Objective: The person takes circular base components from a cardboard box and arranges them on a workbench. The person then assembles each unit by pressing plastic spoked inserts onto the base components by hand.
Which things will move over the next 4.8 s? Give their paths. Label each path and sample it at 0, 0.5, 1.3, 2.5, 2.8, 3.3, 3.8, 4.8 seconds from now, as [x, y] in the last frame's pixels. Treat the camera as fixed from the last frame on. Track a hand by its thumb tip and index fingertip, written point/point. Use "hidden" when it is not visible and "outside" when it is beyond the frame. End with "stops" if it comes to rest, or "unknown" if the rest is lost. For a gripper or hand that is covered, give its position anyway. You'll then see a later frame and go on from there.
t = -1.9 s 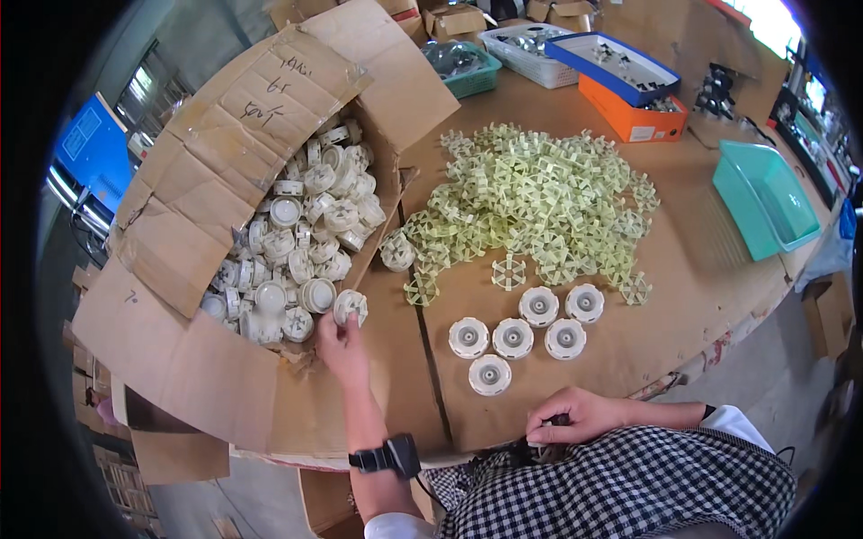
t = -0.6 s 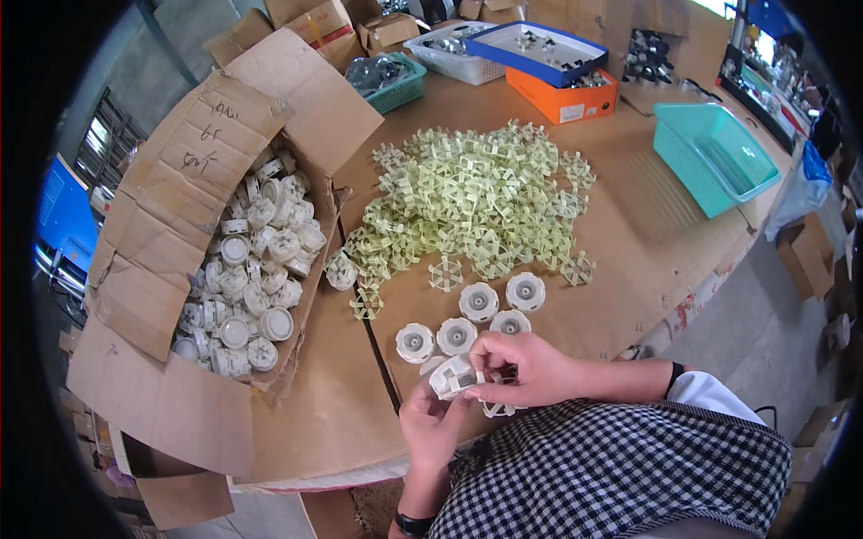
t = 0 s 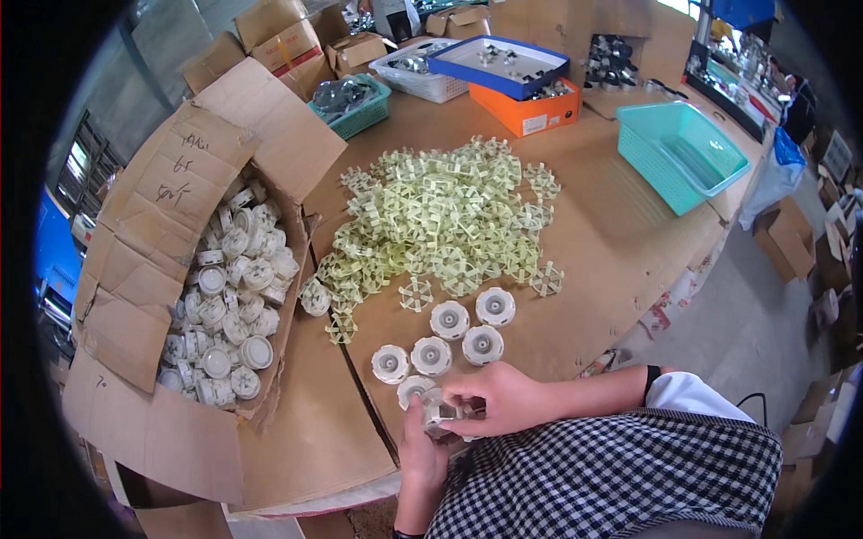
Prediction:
white round plastic base: [440, 411] [439, 412] [450, 397] [375, 409] [397, 385] [407, 370] stops
bunch of white spoked inserts: [473, 421] [469, 427] [480, 437] [484, 429] [483, 425] [465, 417] [440, 424] hidden
left hand: [409, 397]/[436, 390] [409, 400]/[442, 389] [422, 392]/[449, 375] [398, 418]/[361, 399] [419, 400]/[383, 371] [487, 436]/[428, 374] [451, 434]/[416, 401] [262, 378]/[235, 378]
right hand: [452, 429]/[466, 405] [454, 430]/[458, 418] [472, 439]/[471, 425] [480, 429]/[481, 422] [480, 425]/[480, 417] [468, 418]/[465, 408] [450, 404]/[432, 385] [474, 411]/[465, 407]

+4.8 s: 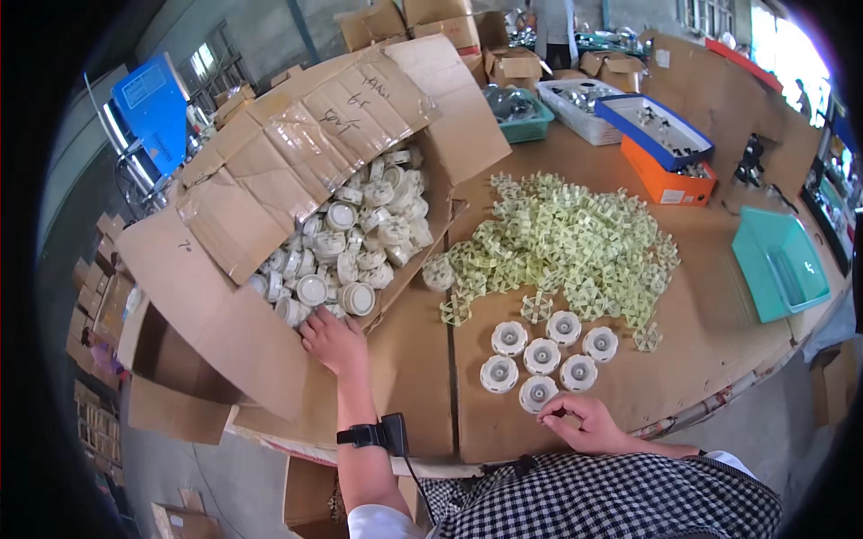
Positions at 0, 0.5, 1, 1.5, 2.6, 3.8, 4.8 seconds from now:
white round plastic base: [330, 315] [368, 346] [506, 400] [522, 414] [498, 410] [521, 380] [521, 380]
white round plastic base: [357, 298] [357, 298] [357, 298] [357, 298] [357, 298] [394, 306] [518, 395]
left hand: [347, 320]/[319, 308] [370, 342]/[353, 336] [511, 406]/[499, 392] [523, 429]/[507, 384] [507, 431]/[485, 389] [396, 329]/[373, 303] [530, 409]/[510, 363]
right hand: [546, 424]/[540, 418] [532, 422]/[527, 417] [531, 414]/[527, 387] [526, 434]/[539, 412] [555, 404]/[558, 394] [547, 415]/[549, 407] [536, 406]/[535, 385]

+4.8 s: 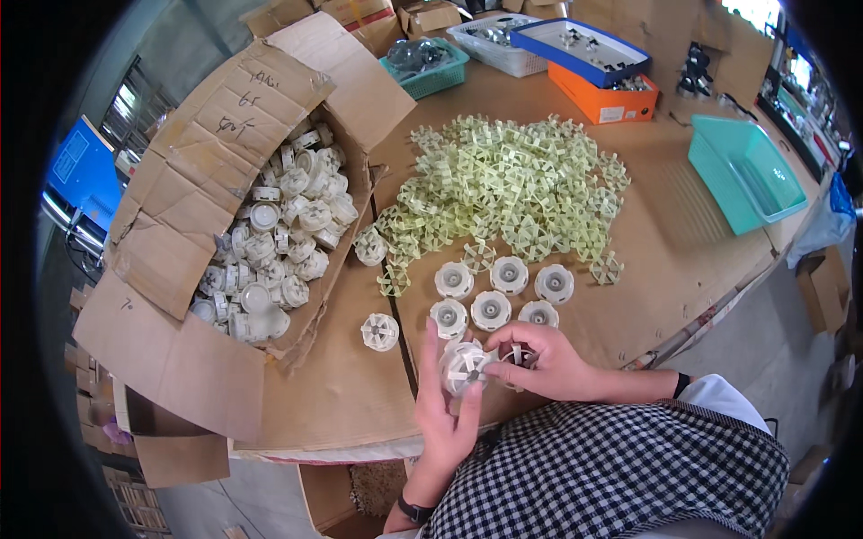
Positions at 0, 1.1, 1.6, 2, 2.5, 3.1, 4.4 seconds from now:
white round plastic base: [464, 367] [472, 374] [484, 387] [470, 377] [419, 383] [439, 361] [438, 357]
white round plastic base: [380, 331] [380, 331] [380, 331] [380, 331] [380, 331] [380, 331] [448, 382]
bunch of white spoked inserts: [518, 358] [513, 371] [500, 389] [490, 400] [493, 409] [495, 410] [504, 405]
left hand: [484, 377]/[447, 335] [484, 383]/[465, 351] [473, 375]/[493, 371] [442, 371]/[471, 364] [400, 386]/[407, 364] [457, 370]/[423, 343] [454, 388]/[434, 378]
right hand: [491, 373]/[486, 349] [492, 394]/[496, 369] [495, 402]/[498, 379] [495, 408]/[486, 391] [501, 425]/[491, 408] [500, 419]/[490, 402] [482, 395]/[467, 365]

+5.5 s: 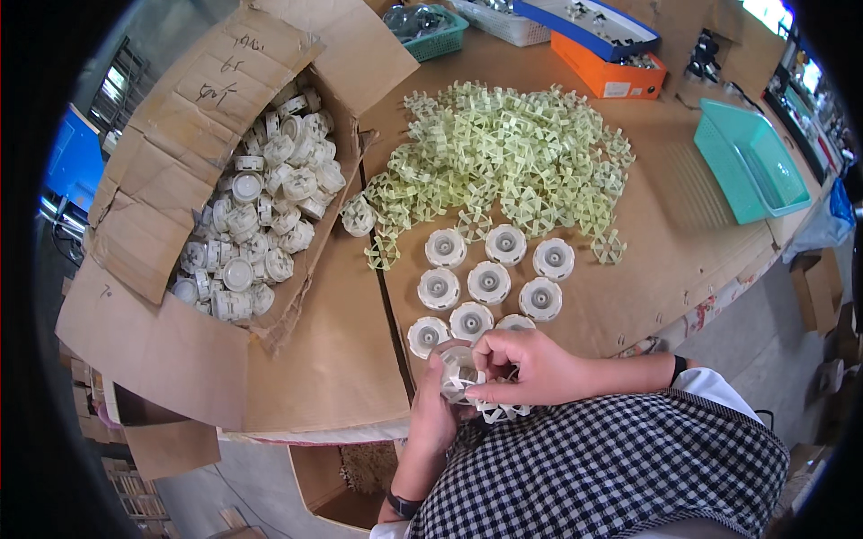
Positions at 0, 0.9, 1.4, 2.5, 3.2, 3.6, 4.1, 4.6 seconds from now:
white round plastic base: [438, 288] [438, 288] [438, 288] [438, 288] [458, 231] stops
white round plastic base: [471, 322] [471, 322] [471, 322] [471, 322] [520, 271] stops
white round plastic base: [429, 337] [429, 337] [429, 337] [425, 327] [475, 266] [480, 260] stops
white round plastic base: [458, 373] [465, 378] [460, 375] [450, 362] [493, 305] stops
white round plastic base: [357, 217] [357, 217] [357, 217] [357, 217] [357, 217] [357, 217] [361, 218] [366, 274]
white round plastic base: [445, 248] [445, 248] [445, 248] [445, 248] [428, 213] stops
white round plastic base: [488, 282] [488, 282] [488, 282] [488, 282] [502, 235] [510, 229] stops
white round plastic base: [506, 244] [506, 244] [506, 244] [506, 244] [501, 202] stops
white round plastic base: [553, 259] [553, 259] [553, 259] [553, 259] [593, 239] stops
white round plastic base: [541, 299] [541, 299] [541, 299] [541, 299] [600, 276] stops
white round plastic base: [515, 327] [515, 327] [515, 327] [515, 327] [563, 257] stops
bunch of white spoked inserts: [500, 403] [497, 399] [487, 422] [504, 413] [536, 324] [541, 324] [532, 333] [551, 329]
left hand: [425, 353]/[461, 346] [426, 357]/[472, 345] [419, 363]/[464, 347] [477, 386]/[421, 309] [502, 332]/[483, 250] [447, 286]/[412, 236] [376, 224]/[340, 224] [373, 293]/[351, 268]
right hand: [474, 397]/[485, 374] [485, 391]/[480, 384] [494, 417]/[488, 408] [498, 401]/[490, 400] [524, 306]/[522, 308] [533, 306]/[529, 307] [527, 318]/[522, 316] [538, 302]/[529, 311]

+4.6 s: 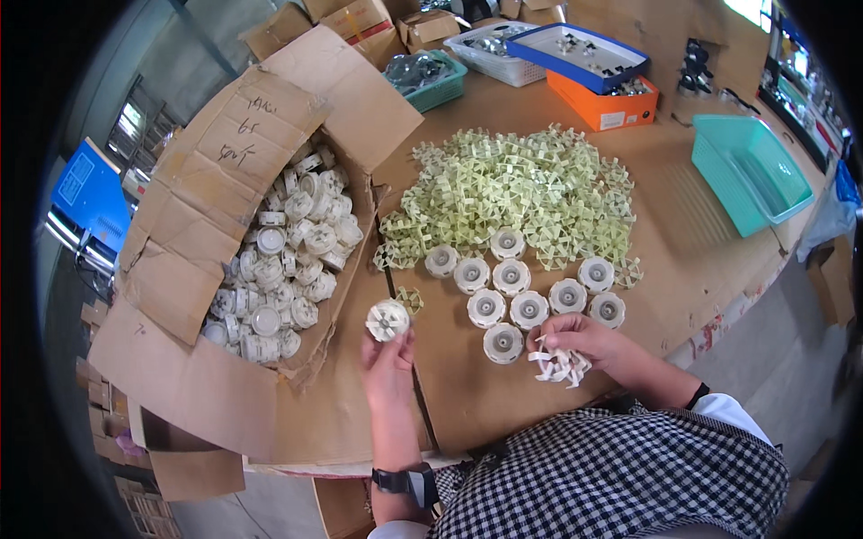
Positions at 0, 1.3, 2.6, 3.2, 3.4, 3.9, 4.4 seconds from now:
white round plastic base: [387, 321] [483, 371] [464, 379] [466, 333] stops
white round plastic base: [303, 314] [303, 314] [303, 314] [303, 314] [303, 314] [295, 325] [412, 361]
bunch of white spoked inserts: [560, 364] [524, 396] [531, 422] [533, 420] [531, 417] [521, 414] [523, 423]
left hand: [394, 337]/[373, 314] [490, 384]/[472, 363] [438, 379]/[451, 361] [468, 356]/[443, 326] [456, 340]/[427, 312] [306, 323]/[288, 322] [411, 366]/[402, 350]
right hand: [546, 340]/[539, 348] [500, 391]/[509, 368] [516, 426]/[503, 408] [521, 422]/[510, 408] [522, 417]/[507, 403] [513, 407]/[493, 390] [499, 408]/[474, 379]

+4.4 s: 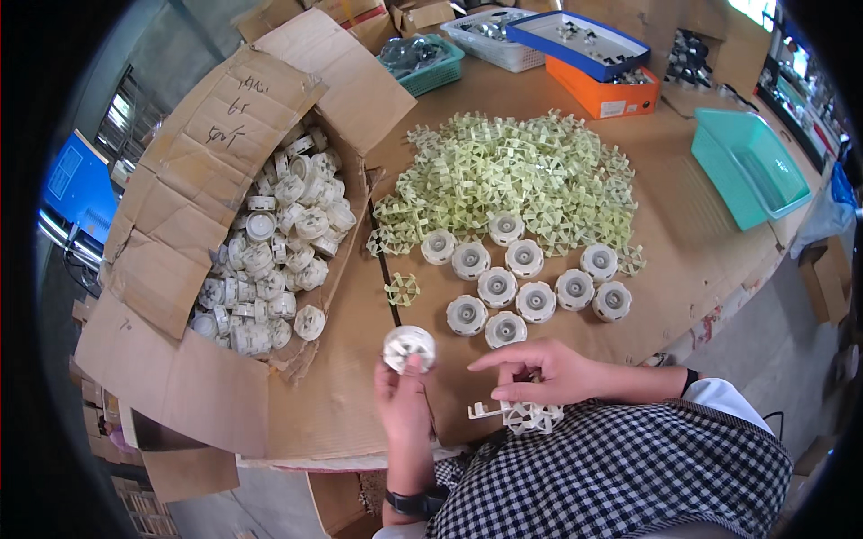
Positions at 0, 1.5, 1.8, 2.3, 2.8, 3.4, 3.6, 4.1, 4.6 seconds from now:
white round plastic base: [409, 350] [481, 397] [472, 396] [460, 377] [468, 354] stops
bunch of white spoked inserts: [526, 414] [508, 440] [510, 439] [498, 434] [516, 417] [548, 396] [568, 412] [504, 406] [316, 492]
left hand: [407, 356]/[396, 339] [448, 382]/[492, 384] [436, 379]/[486, 375] [479, 385]/[453, 356] [485, 372]/[449, 341] [508, 428]/[500, 403] [468, 416]/[460, 386] [533, 425]/[484, 364] [325, 477]/[293, 490]
right hand: [501, 399]/[474, 369] [497, 422]/[493, 400] [509, 429]/[501, 406] [520, 455]/[512, 439] [537, 439]/[523, 426] [532, 386]/[527, 386] [543, 409]/[538, 408] [498, 381]/[500, 374] [497, 394]/[492, 382]

